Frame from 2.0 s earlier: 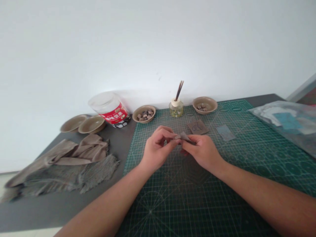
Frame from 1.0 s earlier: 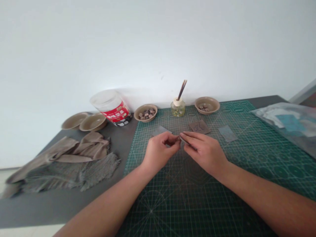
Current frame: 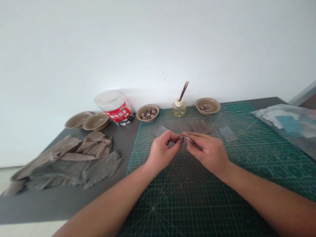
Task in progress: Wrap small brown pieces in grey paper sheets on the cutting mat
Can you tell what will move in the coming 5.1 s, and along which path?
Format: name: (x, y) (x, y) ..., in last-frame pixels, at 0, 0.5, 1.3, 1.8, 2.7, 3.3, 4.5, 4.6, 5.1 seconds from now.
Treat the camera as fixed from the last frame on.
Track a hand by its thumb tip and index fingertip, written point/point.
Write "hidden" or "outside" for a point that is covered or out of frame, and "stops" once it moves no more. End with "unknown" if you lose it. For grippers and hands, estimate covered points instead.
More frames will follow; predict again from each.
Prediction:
small brown piece: (181, 136) (181, 137) (157, 121) (146, 115) (172, 136) (173, 129) (175, 132) stops
grey paper sheet: (190, 141) (189, 137) (189, 151) (167, 148) hidden hidden hidden hidden hidden
left hand: (182, 141)/(180, 142) (182, 142)/(180, 142) (161, 122)/(157, 123) (148, 117)/(144, 120) (174, 140)/(175, 137) (174, 133)/(173, 130) (177, 137)/(176, 130) stops
right hand: (188, 143)/(181, 137) (187, 141)/(181, 139) (185, 154)/(182, 145) (173, 149)/(170, 152) (173, 137)/(173, 133) (179, 122)/(181, 120) (176, 90)/(179, 93) (175, 92)/(178, 94) (178, 90)/(180, 92)

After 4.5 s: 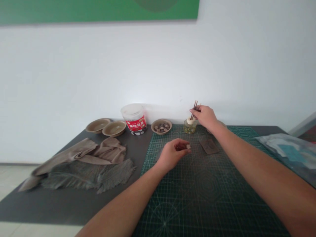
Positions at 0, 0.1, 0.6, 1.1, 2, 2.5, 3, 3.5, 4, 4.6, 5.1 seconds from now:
small brown piece: (188, 147) (189, 147) (188, 146) (187, 146) (188, 147) (187, 147) (185, 144) stops
bunch of diffuser reeds: (194, 110) (194, 110) (197, 108) (198, 111) (197, 111) (196, 112) (200, 108) (222, 122) (207, 135) stops
left hand: (191, 152)/(189, 145) (191, 152)/(190, 146) (191, 151)/(189, 145) (191, 151)/(189, 145) (191, 152)/(189, 145) (191, 151)/(189, 145) (189, 148)/(186, 143) (187, 145)/(184, 140) stops
right hand: (191, 111)/(192, 113) (190, 112)/(192, 114) (193, 110)/(193, 112) (194, 113)/(193, 113) (194, 112)/(194, 113) (195, 112)/(192, 112) (197, 108)/(196, 108) (225, 119)/(222, 120) (215, 133)/(211, 133) stops

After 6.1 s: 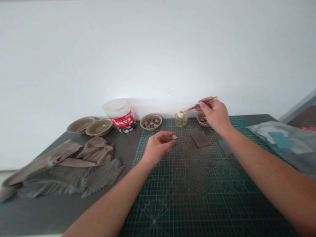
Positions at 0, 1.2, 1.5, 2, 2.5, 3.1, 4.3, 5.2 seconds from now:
bunch of diffuser reeds: (199, 105) (186, 105) stops
left hand: (177, 142)/(174, 136) (177, 144)/(175, 138) (176, 147)/(178, 141) (177, 142)/(174, 137) (175, 141)/(173, 137) (175, 141)/(174, 138) stops
right hand: (201, 102)/(199, 104) (175, 142)/(175, 136) (175, 143)/(176, 143) (203, 116)/(205, 115) (201, 120)/(204, 119) (200, 119)/(204, 119) (202, 117)/(208, 117) (201, 118)/(209, 117)

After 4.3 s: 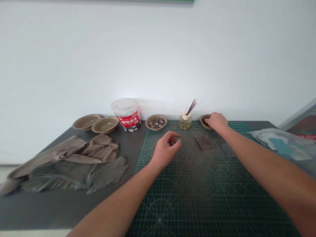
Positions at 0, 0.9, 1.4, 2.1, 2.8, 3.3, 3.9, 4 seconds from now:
small brown piece: hidden hidden hidden hidden (153, 117) (192, 149) stops
left hand: (180, 141)/(180, 139) (180, 142)/(180, 140) (189, 162)/(182, 167) (189, 168)/(189, 166) (185, 158)/(184, 160) (193, 154)/(193, 143) (193, 157)/(190, 152) (193, 156)/(190, 152)
right hand: (205, 121)/(211, 120) (205, 121)/(211, 121) (162, 122)/(160, 121) unknown

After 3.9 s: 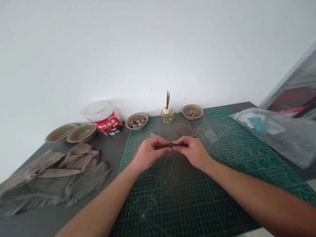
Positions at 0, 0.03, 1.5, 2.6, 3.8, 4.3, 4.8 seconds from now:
small brown piece: (171, 145) (171, 145) (157, 133) (159, 134) (167, 139) (165, 140) (163, 142)
grey paper sheet: (211, 136) (211, 136) (211, 134) (217, 133) (172, 136) (162, 142) (163, 139)
left hand: (171, 150)/(169, 147) (171, 150)/(168, 146) (160, 136)/(156, 132) (161, 138)/(161, 133) (167, 144)/(165, 143) (165, 143)/(161, 144) (165, 143)/(161, 145)
right hand: (172, 149)/(172, 146) (173, 148)/(172, 145) (204, 132)/(207, 127) (212, 129)/(212, 126) (172, 140)/(170, 138) (169, 143)/(160, 138) (170, 145)/(158, 137)

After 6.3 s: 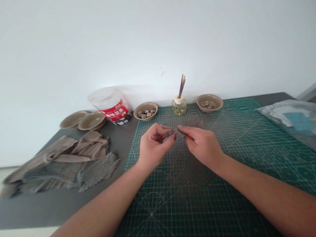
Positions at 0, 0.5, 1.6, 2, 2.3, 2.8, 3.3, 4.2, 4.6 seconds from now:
grey paper sheet: (183, 133) (175, 135) (175, 138) (174, 136) (182, 129) (177, 133) (185, 126) (185, 134) (194, 135)
right hand: (187, 135)/(174, 128) (182, 141)/(171, 131) (183, 140)/(170, 131) (183, 139)/(171, 129) (186, 133)/(175, 123) (182, 141)/(169, 128) (187, 131)/(178, 121) (186, 133)/(187, 131) (190, 135)/(188, 133)

